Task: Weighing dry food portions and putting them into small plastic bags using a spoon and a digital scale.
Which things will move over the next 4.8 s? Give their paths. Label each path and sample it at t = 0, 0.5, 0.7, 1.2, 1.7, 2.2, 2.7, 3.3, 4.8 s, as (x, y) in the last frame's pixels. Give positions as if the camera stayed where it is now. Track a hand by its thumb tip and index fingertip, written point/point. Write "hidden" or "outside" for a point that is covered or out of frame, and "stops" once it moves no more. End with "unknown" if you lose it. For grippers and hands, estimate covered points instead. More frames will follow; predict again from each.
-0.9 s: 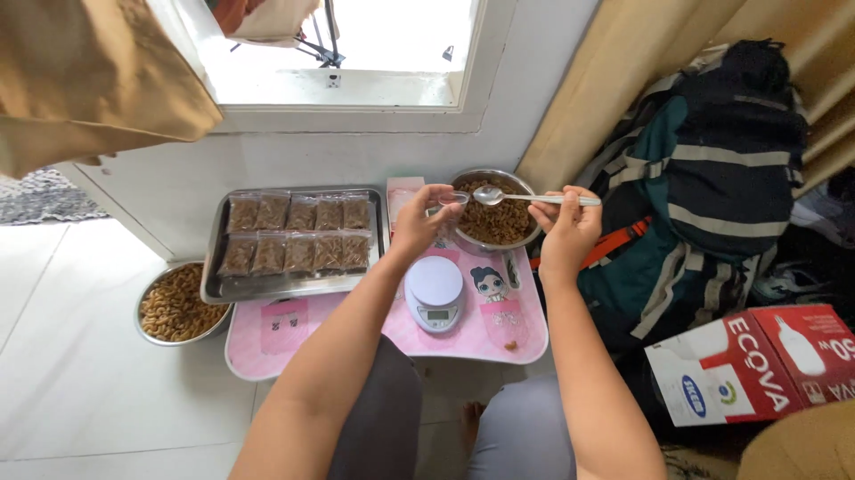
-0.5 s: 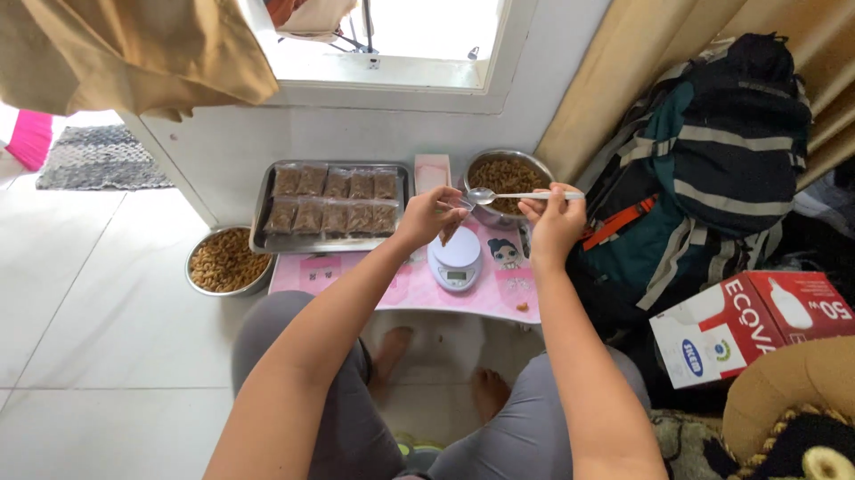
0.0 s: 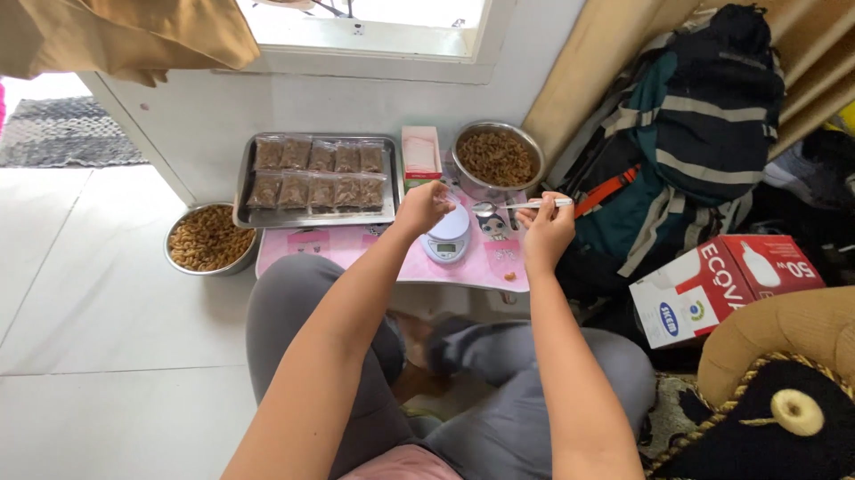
metal spoon: (518, 205) (500, 209) (503, 204) (488, 197) (501, 198) (508, 193) (520, 205) (515, 196) (513, 147)
small clear plastic bag of dry food: (442, 207) (447, 218) (454, 215) (452, 209) (446, 209) (446, 209) (446, 209) (448, 208) (470, 160)
left hand: (454, 213)/(448, 196) (451, 221)/(449, 205) (462, 221)/(459, 205) (461, 213)/(456, 190) (423, 188)/(415, 176) (429, 170)/(424, 159) (433, 190)/(428, 178) (439, 205)/(433, 189) (480, 163)/(473, 153)
right hand: (552, 200)/(545, 197) (529, 199)/(523, 198) (530, 197)/(524, 197) (507, 189)/(502, 189) (523, 193)/(518, 193) (535, 187)/(531, 187) (546, 201)/(541, 200) (540, 190)/(534, 190) (537, 136)/(532, 138)

